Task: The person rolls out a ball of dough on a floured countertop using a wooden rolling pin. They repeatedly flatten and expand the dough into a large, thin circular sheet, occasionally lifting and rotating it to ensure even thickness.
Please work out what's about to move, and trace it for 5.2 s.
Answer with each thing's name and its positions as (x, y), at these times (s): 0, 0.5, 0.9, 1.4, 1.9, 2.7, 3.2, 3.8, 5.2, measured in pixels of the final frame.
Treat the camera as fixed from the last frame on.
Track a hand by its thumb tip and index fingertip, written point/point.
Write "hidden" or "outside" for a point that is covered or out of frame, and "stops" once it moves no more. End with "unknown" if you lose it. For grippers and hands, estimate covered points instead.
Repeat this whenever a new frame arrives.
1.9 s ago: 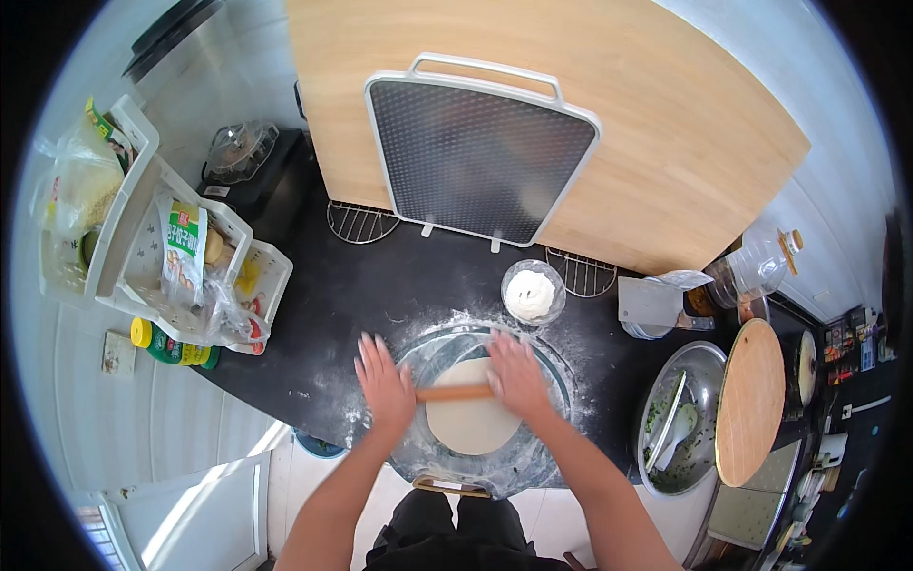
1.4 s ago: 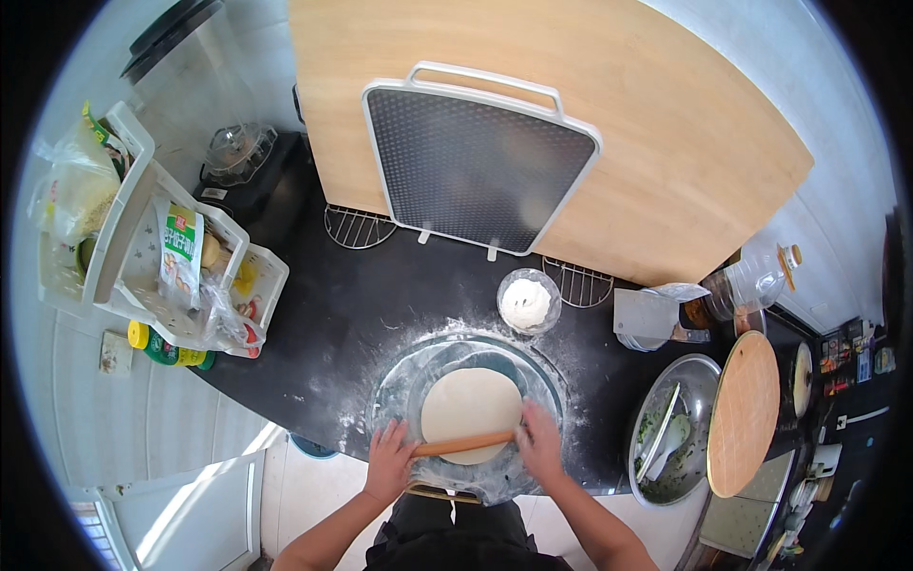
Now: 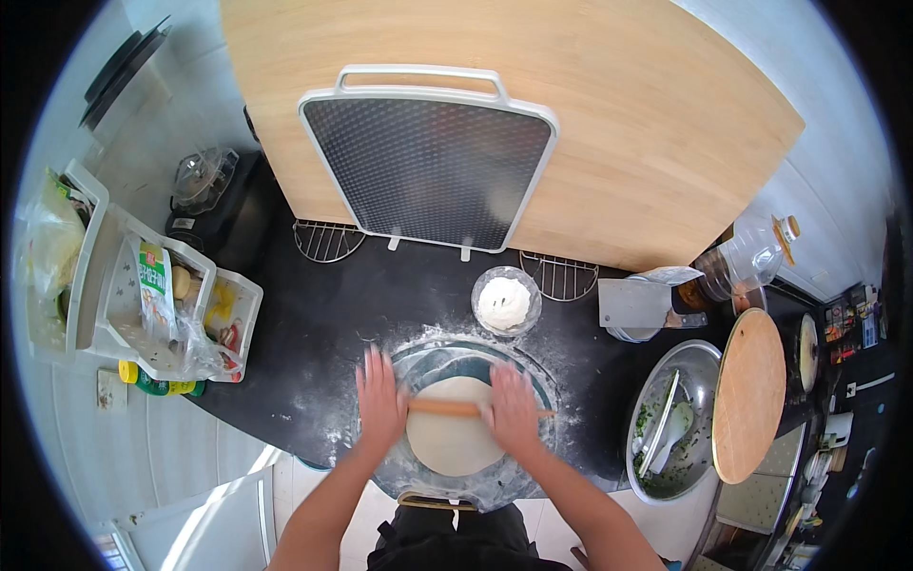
wooden rolling pin: (468, 410) (466, 421) (473, 435) (486, 423) (477, 438) (455, 456) (445, 464) (441, 452) (437, 410)
left hand: (407, 388)/(384, 355) (426, 411)/(408, 373) (428, 414)/(404, 380) (443, 398)/(419, 365) (435, 425)/(419, 388) (415, 437)/(401, 400) (399, 451)/(388, 415) (392, 449)/(366, 419) (408, 406)/(379, 376)
right hand: (484, 401)/(498, 364) (505, 429)/(525, 398) (518, 439)/(544, 410) (533, 422)/(555, 393) (524, 429)/(542, 399) (497, 460)/(517, 431) (467, 476)/(487, 448) (466, 455)/(469, 422) (482, 404)/(478, 372)

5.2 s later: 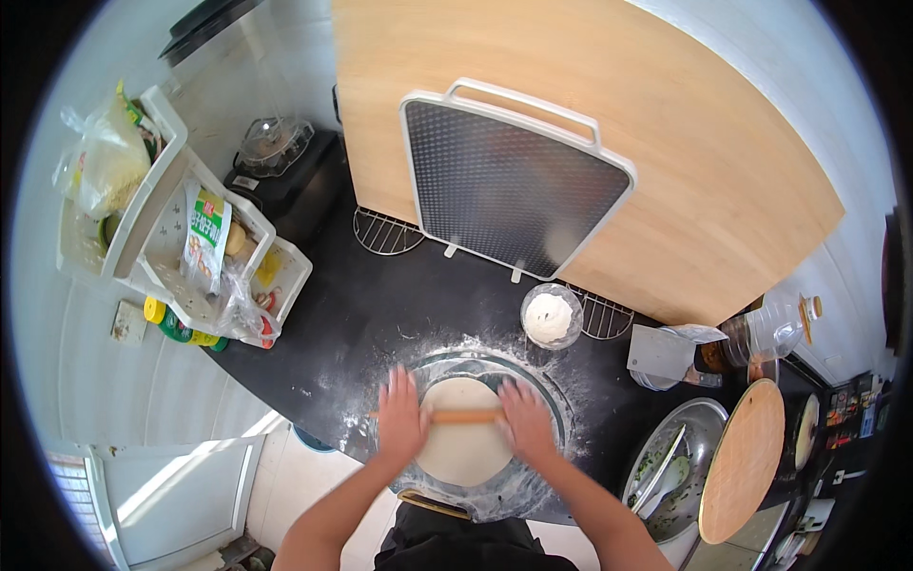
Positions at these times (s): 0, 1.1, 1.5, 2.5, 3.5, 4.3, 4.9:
wooden rolling pin: (456, 417) (486, 412) (510, 380) (515, 412) (494, 471) (465, 445) (455, 454)
left hand: (429, 407)/(408, 373) (474, 382)/(463, 342) (506, 373)/(497, 331) (515, 372)/(519, 331) (461, 471)/(468, 434) (437, 434)/(432, 394) (434, 430)/(433, 390)
right hand: (500, 421)/(504, 389) (525, 429)/(545, 404) (551, 410)/(578, 393) (553, 425)/(581, 411) (527, 477)/(553, 452) (492, 453)/(517, 428) (485, 466)/(508, 441)

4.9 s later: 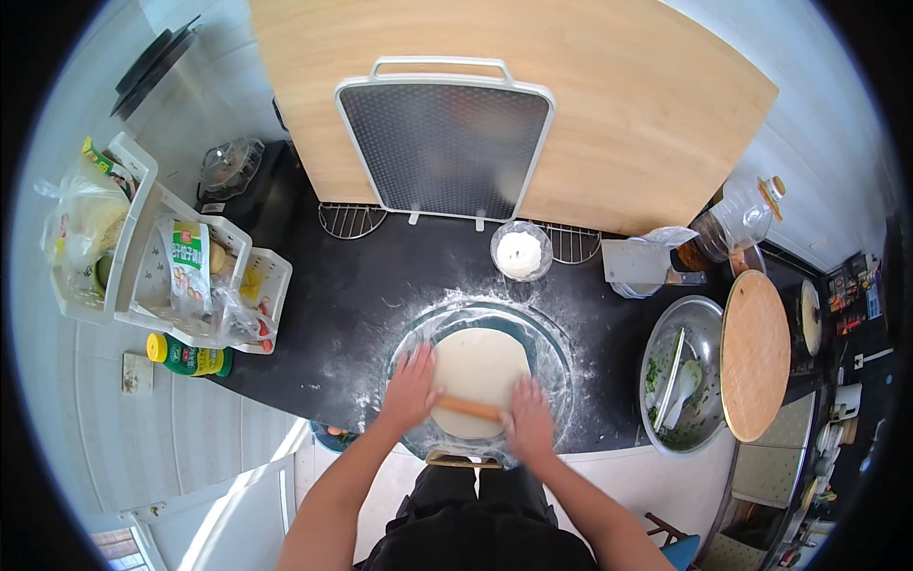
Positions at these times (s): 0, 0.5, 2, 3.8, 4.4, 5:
wooden rolling pin: (469, 408) (464, 399) (453, 400) (407, 403) (466, 392) (435, 354)
small clear bowl of flour: (521, 251) (521, 251) (516, 277) (501, 267) stops
left hand: (444, 391)/(432, 351) (436, 374)/(424, 337) (421, 428)/(414, 410) (382, 449)/(370, 436) (437, 425)/(428, 409) (402, 368)/(368, 349)
right hand: (501, 413)/(516, 383) (495, 406)/(511, 375) (500, 292)/(502, 280) (459, 405)/(450, 383) (519, 304)/(519, 298) (441, 336)/(434, 304)

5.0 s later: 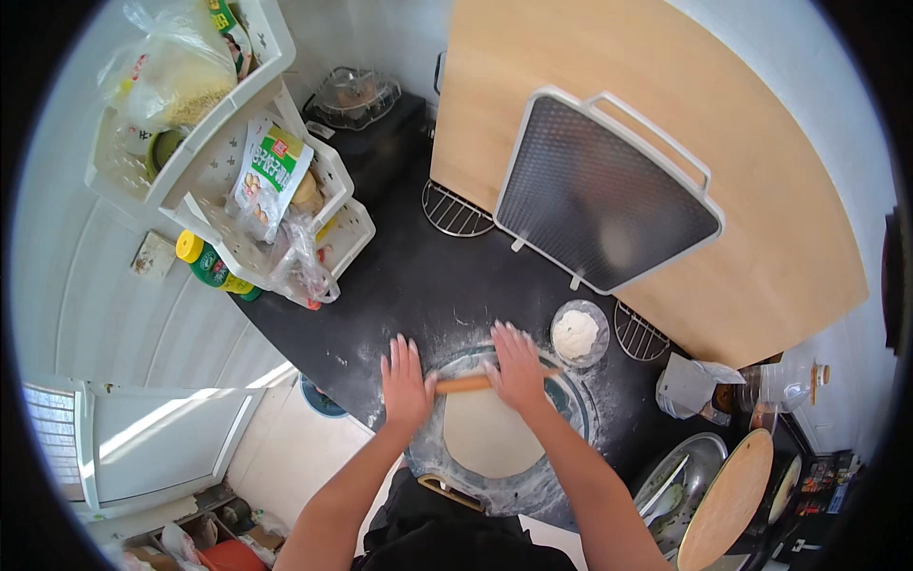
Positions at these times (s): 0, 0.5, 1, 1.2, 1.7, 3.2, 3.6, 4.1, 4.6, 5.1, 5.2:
wooden rolling pin: (474, 383) (481, 367) (505, 362) (505, 405) (509, 402) (521, 423) (528, 418) (519, 434) (505, 438) (496, 437) (480, 458)
left hand: (435, 381)/(410, 348) (462, 346)/(441, 309) (497, 323)/(485, 286) (481, 382)/(482, 342) (492, 375)/(496, 338) (495, 425)/(504, 391) (504, 411)/(513, 382) (490, 421)/(496, 382) (474, 425)/(470, 387) (468, 416)/(471, 377) (447, 442)/(452, 404)
right hand: (487, 368)/(495, 335) (507, 368)/(515, 341) (525, 389)/(535, 368) (529, 424)/(539, 409) (535, 431)/(557, 411) (536, 465)/(563, 446) (557, 447)/(585, 431) (553, 448)/(577, 427) (537, 443)/(562, 420) (531, 451)/(560, 433) (509, 477)/(538, 457)

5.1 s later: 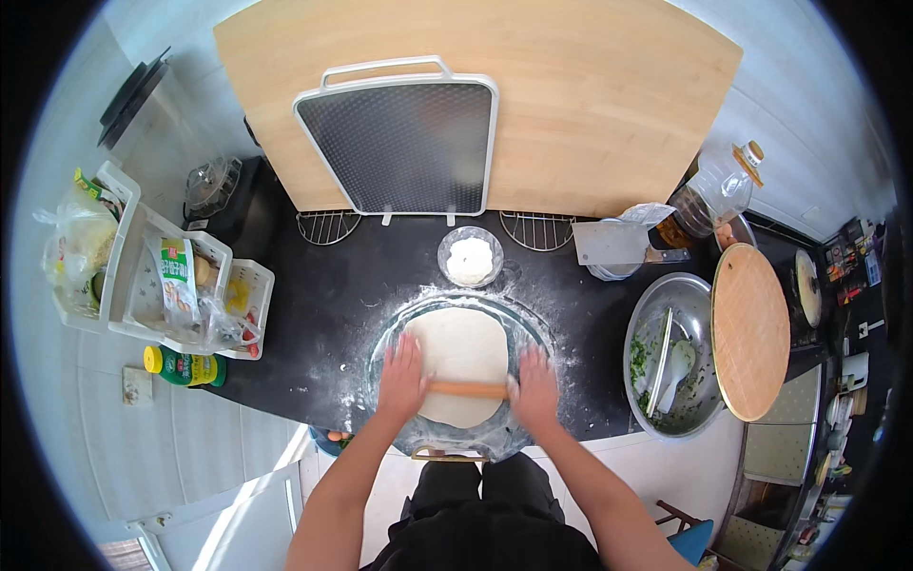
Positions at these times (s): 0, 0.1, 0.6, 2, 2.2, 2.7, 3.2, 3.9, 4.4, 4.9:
wooden rolling pin: (466, 388) (464, 414) (456, 406) (439, 377) (408, 356) (399, 344) (406, 346) (458, 367) (425, 390) (428, 405)
left hand: (432, 383)/(413, 348) (428, 415)/(412, 379) (420, 388)/(411, 351) (420, 411)/(387, 392) (377, 380)/(343, 369) (369, 361)/(336, 349) (369, 358)/(338, 341) (435, 339)/(424, 301) (398, 366)/(395, 330) (387, 370)/(376, 335)
right hand: (507, 385)/(525, 356) (502, 419)/(518, 388) (486, 426)/(507, 395) (439, 370)/(419, 343) (392, 334)/(379, 302) (386, 320)/(375, 289) (407, 328)/(398, 298) (485, 388)/(496, 365) (455, 411)/(467, 384) (452, 414)/(461, 385)

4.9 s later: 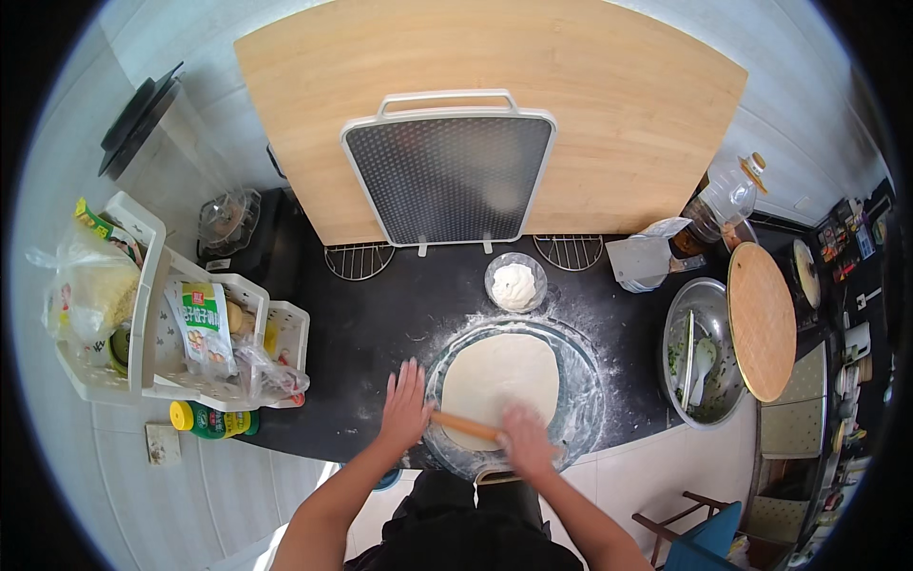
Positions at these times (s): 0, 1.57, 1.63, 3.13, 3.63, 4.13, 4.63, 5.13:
wooden rolling pin: (481, 430) (536, 416) (536, 411) (556, 387) (505, 433) (592, 415) (573, 406) (546, 398)
round sheet of dough: (499, 391) (499, 393) (501, 392) (547, 354) (516, 387) (512, 385) (494, 388) (496, 393)
left hand: (436, 401)/(421, 367) (515, 432)/(498, 400) (498, 410)/(479, 381) (424, 418)/(426, 412) (436, 391)/(434, 391) (458, 371)/(449, 377) (459, 408)/(459, 413) (448, 430)/(437, 426)
right hand: (504, 435)/(510, 406) (572, 405)/(569, 380) (561, 417)/(555, 393) (588, 414)/(591, 399) (552, 458)/(545, 442) (605, 460)/(615, 444) (589, 452)/(598, 437) (572, 440)/(579, 427)

